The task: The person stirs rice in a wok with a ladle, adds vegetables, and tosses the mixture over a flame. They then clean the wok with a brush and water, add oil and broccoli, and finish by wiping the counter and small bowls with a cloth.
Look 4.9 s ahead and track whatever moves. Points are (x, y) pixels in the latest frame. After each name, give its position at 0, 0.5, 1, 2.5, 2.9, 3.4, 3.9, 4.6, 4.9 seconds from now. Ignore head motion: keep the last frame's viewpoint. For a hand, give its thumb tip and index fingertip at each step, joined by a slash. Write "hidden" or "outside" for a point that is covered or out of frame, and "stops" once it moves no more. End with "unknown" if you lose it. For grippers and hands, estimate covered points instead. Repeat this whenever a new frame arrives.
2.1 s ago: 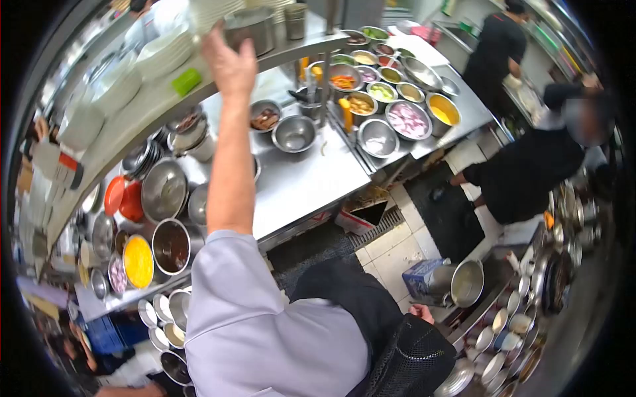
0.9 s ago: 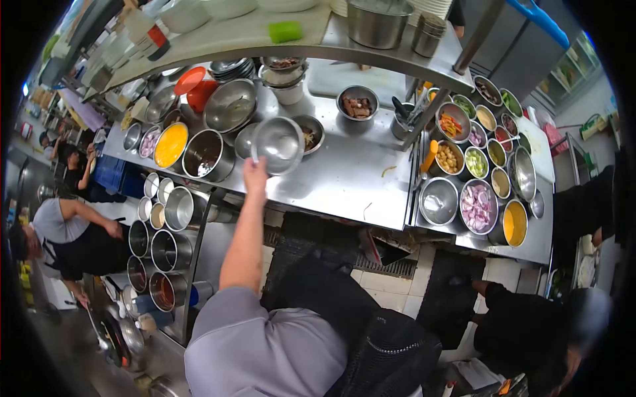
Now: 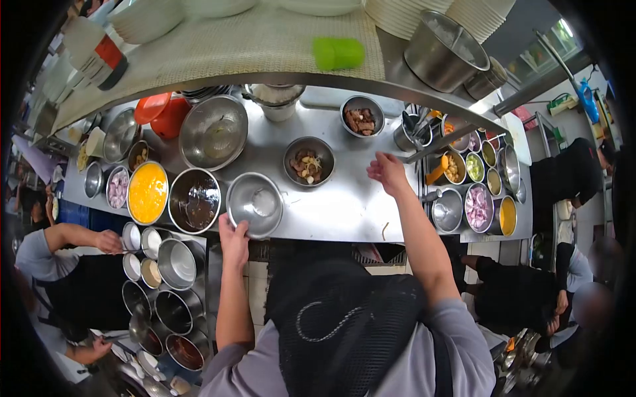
empty small steel bowl: (254, 204) (251, 204) (271, 161) (313, 130) stops
steel bowl of meat, garlic and ginger: (309, 162) (309, 162) (266, 187) stops
white cloth: hidden hidden hidden hidden hidden hidden (265, 202) (315, 209) (353, 266)
left hand: (246, 220)/(237, 209) (245, 222)/(237, 213) (264, 182)/(255, 172) (273, 290)/(271, 285) (278, 309)/(274, 302) (269, 337)/(265, 332) (282, 355)/(280, 352) (272, 339)/(271, 337) (274, 324)/(269, 319)
right hand: (376, 150)/(374, 153) (333, 155)/(337, 160) (320, 193)/(322, 197) (392, 312)/(389, 314) (399, 287)/(396, 285) (348, 309)/(352, 302) (259, 213)/(262, 201) (314, 222)/(318, 212) (359, 269)/(358, 264)

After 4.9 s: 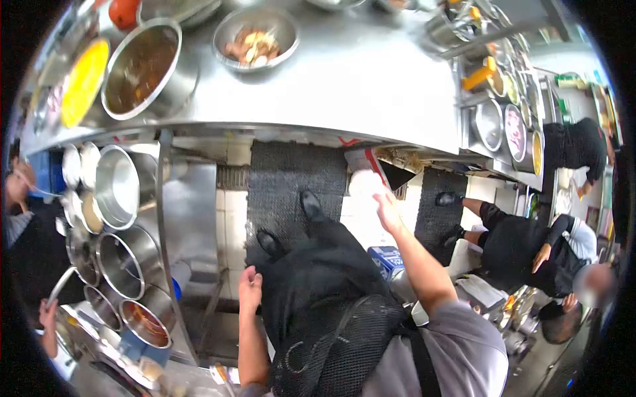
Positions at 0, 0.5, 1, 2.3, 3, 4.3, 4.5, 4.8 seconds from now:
white cloth: (366, 187) (460, 130) (456, 104) (426, 77) (426, 77) (424, 84) (402, 68) (445, 105)
left hand: (259, 272)/(252, 265) (307, 176)/(299, 158) (325, 197)/(321, 179) (334, 198)/(330, 182) (490, 67)/(480, 43) (323, 150)/(311, 142) (271, 129)/(260, 122) (236, 93)/(227, 92)
right hand: (377, 190)/(374, 183) (458, 157)/(469, 145) (460, 88)/(474, 80) (453, 58)/(451, 59) (465, 83)/(471, 87) (420, 59)/(429, 43) (403, 52)/(404, 30) (462, 92)/(469, 78)

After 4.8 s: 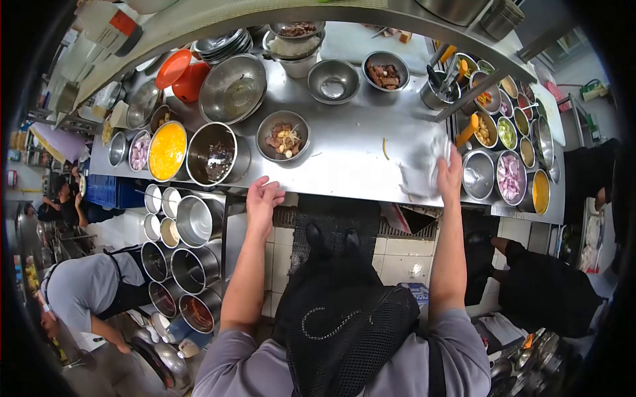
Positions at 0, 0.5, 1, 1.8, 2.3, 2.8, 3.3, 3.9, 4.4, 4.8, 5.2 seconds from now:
empty small steel bowl: (333, 81) (333, 81) (333, 81) (333, 81) (333, 82) (308, 219) (315, 209) (288, 207) (262, 206) (254, 204) (250, 206)
steel bowl of meat, garlic and ginger: (282, 136) (279, 150) (255, 233) (278, 141) (279, 119) stops
white cloth: (433, 167) (390, 175) (425, 149) (415, 123) (417, 133) (365, 106) (326, 159) (302, 174) (332, 143) (275, 167) (276, 175)
left hand: (273, 180)/(269, 176) (271, 170)/(267, 160) (246, 252)/(243, 236) (273, 157)/(272, 154) (329, 94)/(327, 98) (295, 237)/(289, 218) (303, 219)/(300, 210) (283, 217)/(280, 206) (256, 215)/(252, 209) (249, 216)/(245, 208) (246, 217)/(242, 211)
right hand: (441, 157)/(449, 142) (382, 167)/(395, 148) (417, 136)/(434, 129) (412, 120)/(420, 106) (419, 135)/(427, 118) (364, 107)/(363, 89) (343, 154)/(327, 147) (297, 181)/(292, 164) (325, 153)/(328, 133) (263, 170)/(254, 157) (258, 182)/(248, 173)

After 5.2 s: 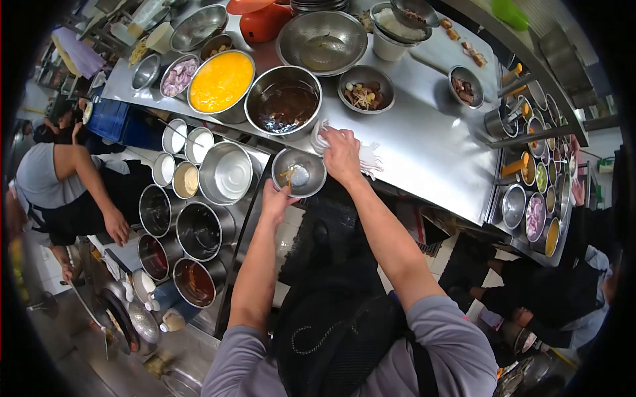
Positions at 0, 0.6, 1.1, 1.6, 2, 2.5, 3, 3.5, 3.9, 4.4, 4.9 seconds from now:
empty small steel bowl: (298, 173) (294, 174) (291, 175) (287, 175) (300, 181) (300, 181) (316, 198) (342, 209) (356, 209) (364, 208) (452, 205)
white cloth: (342, 147) (335, 157) (336, 151) (325, 157) (446, 166) (335, 162) (451, 198) (485, 209) (487, 209) (480, 183) (506, 190)
left hand: (289, 184)/(285, 176) (288, 186)/(283, 178) (284, 189)/(279, 180) (283, 189)/(277, 181) (291, 196)/(286, 185) (298, 193)/(293, 181) (305, 211)/(300, 199) (329, 221)/(326, 208) (342, 218)/(341, 206) (349, 216)/(349, 201) (439, 200)/(439, 188)
right hand: (324, 149)/(317, 135) (318, 157)/(306, 148) (322, 150)/(317, 130) (309, 154)/(307, 137) (442, 167)/(451, 151) (316, 167)/(312, 153) (432, 203)/(442, 189) (482, 201)/(496, 195) (484, 203)/(495, 202) (451, 175)/(463, 160) (507, 223)/(508, 226)

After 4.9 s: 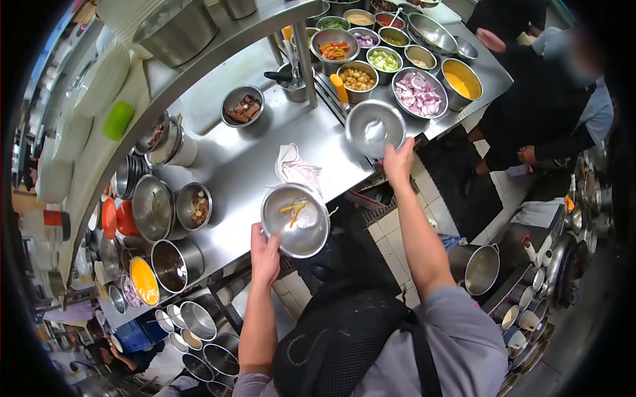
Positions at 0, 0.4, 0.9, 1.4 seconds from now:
empty small steel bowl: (295, 219) (264, 232) (244, 224) (244, 224)
white cloth: (297, 169) (297, 169) (297, 163) (282, 143)
left hand: (279, 231)/(273, 222) (247, 240)/(242, 235) (229, 256)/(215, 260) (241, 116)/(241, 119)
right hand: (389, 142)/(396, 140) (298, 221)/(298, 218) (304, 156)/(297, 137) (288, 150)/(282, 133)

